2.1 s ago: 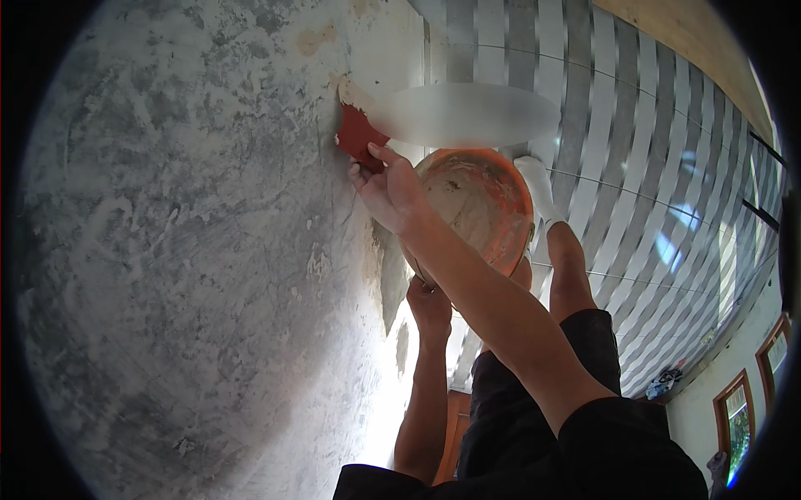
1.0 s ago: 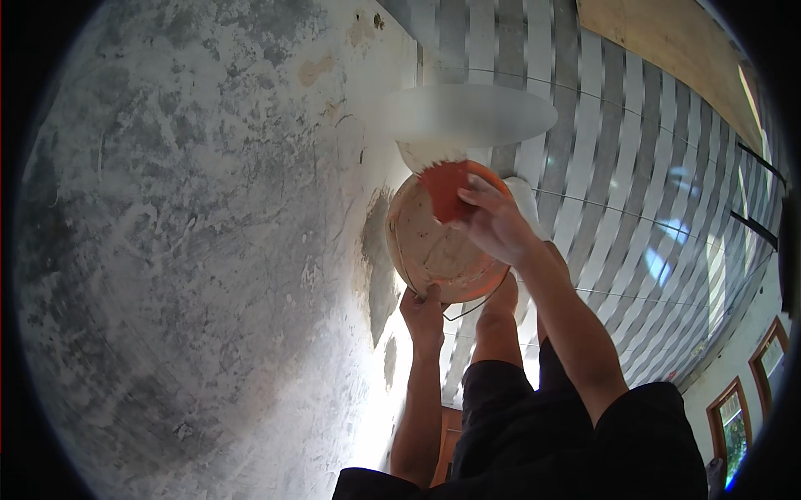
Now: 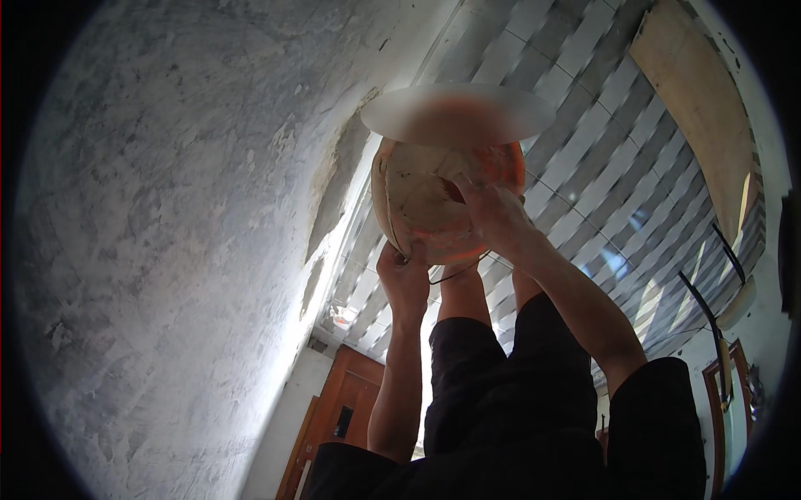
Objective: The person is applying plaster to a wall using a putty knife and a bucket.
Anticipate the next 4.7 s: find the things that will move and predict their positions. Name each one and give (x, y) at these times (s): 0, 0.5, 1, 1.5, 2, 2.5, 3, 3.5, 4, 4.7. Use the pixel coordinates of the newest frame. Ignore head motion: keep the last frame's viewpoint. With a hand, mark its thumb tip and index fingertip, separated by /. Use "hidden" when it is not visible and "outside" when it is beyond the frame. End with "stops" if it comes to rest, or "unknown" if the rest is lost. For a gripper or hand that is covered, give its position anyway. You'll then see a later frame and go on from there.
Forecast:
red putty knife: (452, 187) (444, 187) (445, 186) (475, 177) (486, 161) (486, 101) (419, 38) (376, 26) (380, 18) (387, 29)
orange plaster bucket: (447, 185) (445, 187) (448, 183) (444, 175) (449, 159) (454, 142) (449, 142) (437, 170) (429, 170) (422, 174)
left hand: (419, 240)/(420, 233) (417, 240)/(419, 234) (417, 235)/(419, 230) (416, 228)/(412, 218) (419, 222)/(413, 213) (420, 202)/(412, 191) (415, 200)/(408, 193) (403, 224)/(398, 219) (394, 225)/(388, 217) (385, 226)/(380, 219)
right hand: (467, 216)/(458, 178) (463, 211)/(449, 174) (451, 211)/(449, 169) (498, 179)/(497, 160) (515, 173)/(501, 150) (512, 113)/(496, 89) (431, 37)/(414, 55) (398, 33)/(374, 58) stops

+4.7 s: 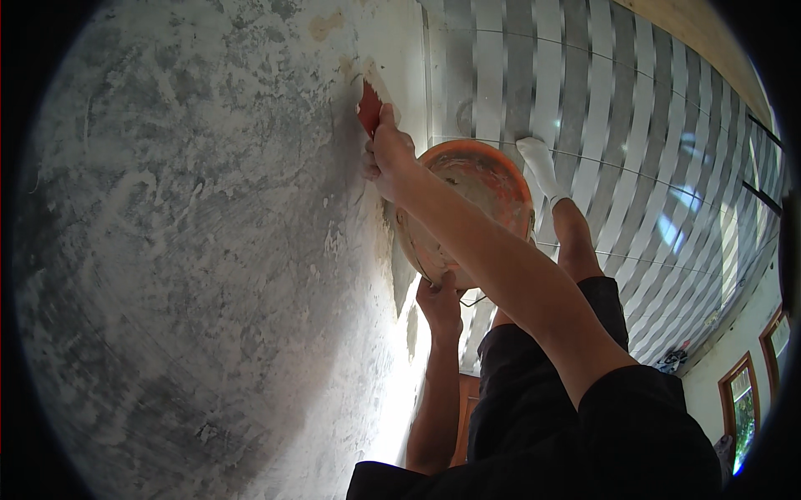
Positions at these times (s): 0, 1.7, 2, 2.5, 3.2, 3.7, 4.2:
red putty knife: (370, 104) (490, 205) (487, 211) (488, 209) (500, 93) (409, 10) (393, 5)
orange plaster bucket: (466, 210) (479, 201) (489, 206) (486, 202) (464, 168) (469, 129) (459, 124)
left hand: (451, 269)/(445, 264) (455, 263)/(450, 252) (461, 266)/(458, 256) (458, 263)/(453, 253) (445, 227)/(432, 216) (455, 179)/(447, 176) (447, 172)/(440, 172)
right hand: (385, 104)/(373, 136) (488, 205)/(504, 188) (485, 211)/(501, 196) (492, 206)/(500, 192) (527, 79)/(507, 95) outside/(427, 14) outside/(410, 5)

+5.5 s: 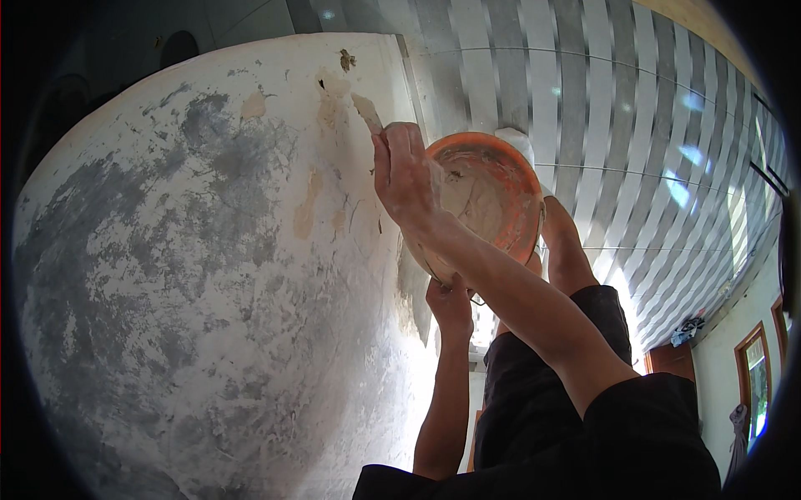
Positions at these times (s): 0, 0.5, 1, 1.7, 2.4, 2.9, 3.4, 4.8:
red putty knife: (370, 120) (336, 137) (362, 139) (365, 152) (352, 140) (345, 146) (343, 153) (403, 135)
orange plaster bucket: (474, 206) (473, 213) (473, 216) (470, 219) (474, 225) (471, 224) (469, 222) (471, 240)
left hand: (461, 270)/(457, 265) (470, 282)/(462, 276) (466, 282)/(461, 275) (461, 281)/(456, 276) (463, 285)/(459, 282) (463, 285)/(457, 280) (460, 284)/(454, 278) (464, 293)/(461, 284)
right hand: (376, 141)/(386, 140) (344, 172)/(346, 158) (371, 164)/(379, 159) (382, 157)/(371, 174) (379, 143)/(365, 164) (371, 151)/(359, 169) (366, 159)/(355, 176) (438, 131)/(425, 155)

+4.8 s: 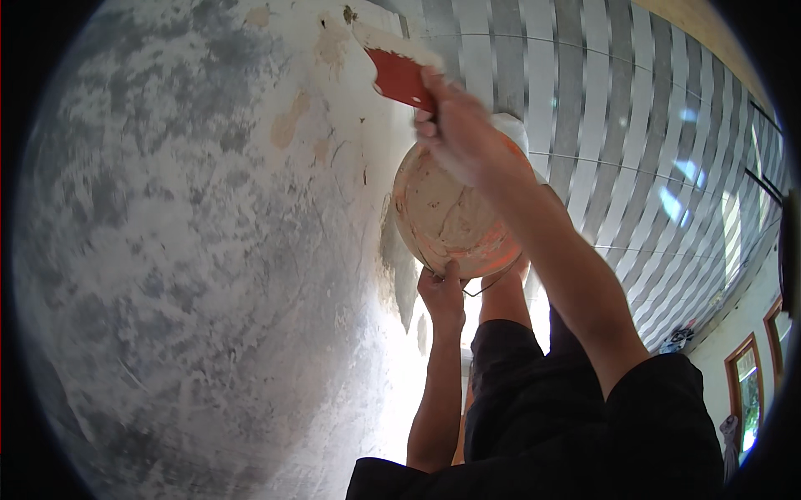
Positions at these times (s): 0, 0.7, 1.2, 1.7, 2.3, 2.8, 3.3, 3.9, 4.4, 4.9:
red putty knife: (398, 69) (505, 260) (517, 254) (504, 240) (488, 272) (464, 309) (473, 307) (473, 305) (487, 272) (458, 212)
orange plaster bucket: (462, 204) (486, 262) (500, 275) (496, 271) (477, 293) (479, 294) (482, 296) (479, 298) (467, 272) (466, 245)
left hand: (453, 260)/(450, 252) (478, 314)/(478, 307) (496, 322)/(491, 312) (494, 322)/(485, 306) (474, 343)/(467, 329) (473, 345)/(465, 332) (473, 348)/(464, 335) (467, 348)/(460, 334) (459, 328)/(450, 312) (464, 295)/(455, 282)
right hand: (434, 66)/(418, 90) (515, 274)/(520, 250) (527, 262)/(528, 245) (514, 247)/(510, 231) (498, 275)/(491, 261) (480, 316)/(469, 301) (480, 309)/(473, 297) (480, 305)/(476, 287) (502, 277)/(503, 249) (477, 217)/(477, 203)

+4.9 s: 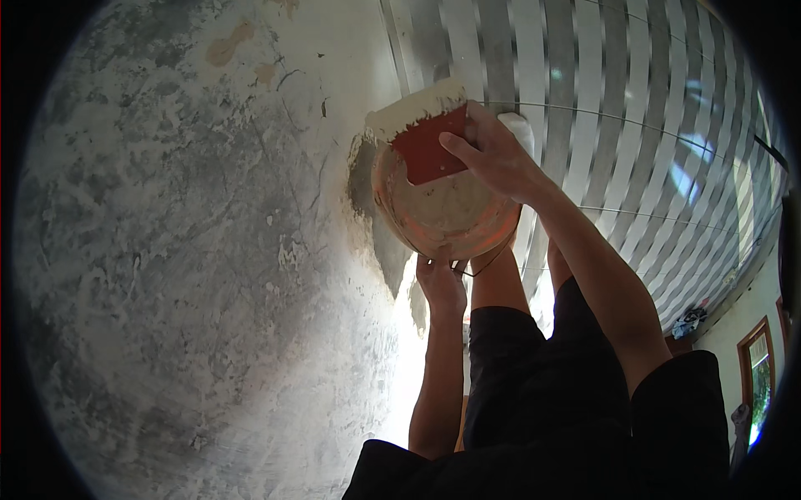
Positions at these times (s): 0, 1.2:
red putty knife: (424, 134) (344, 96)
orange plaster bucket: (447, 185) (436, 167)
left hand: (447, 242)/(437, 229) (430, 228)/(423, 217)
right hand: (445, 136)/(447, 125) (352, 111)/(360, 102)

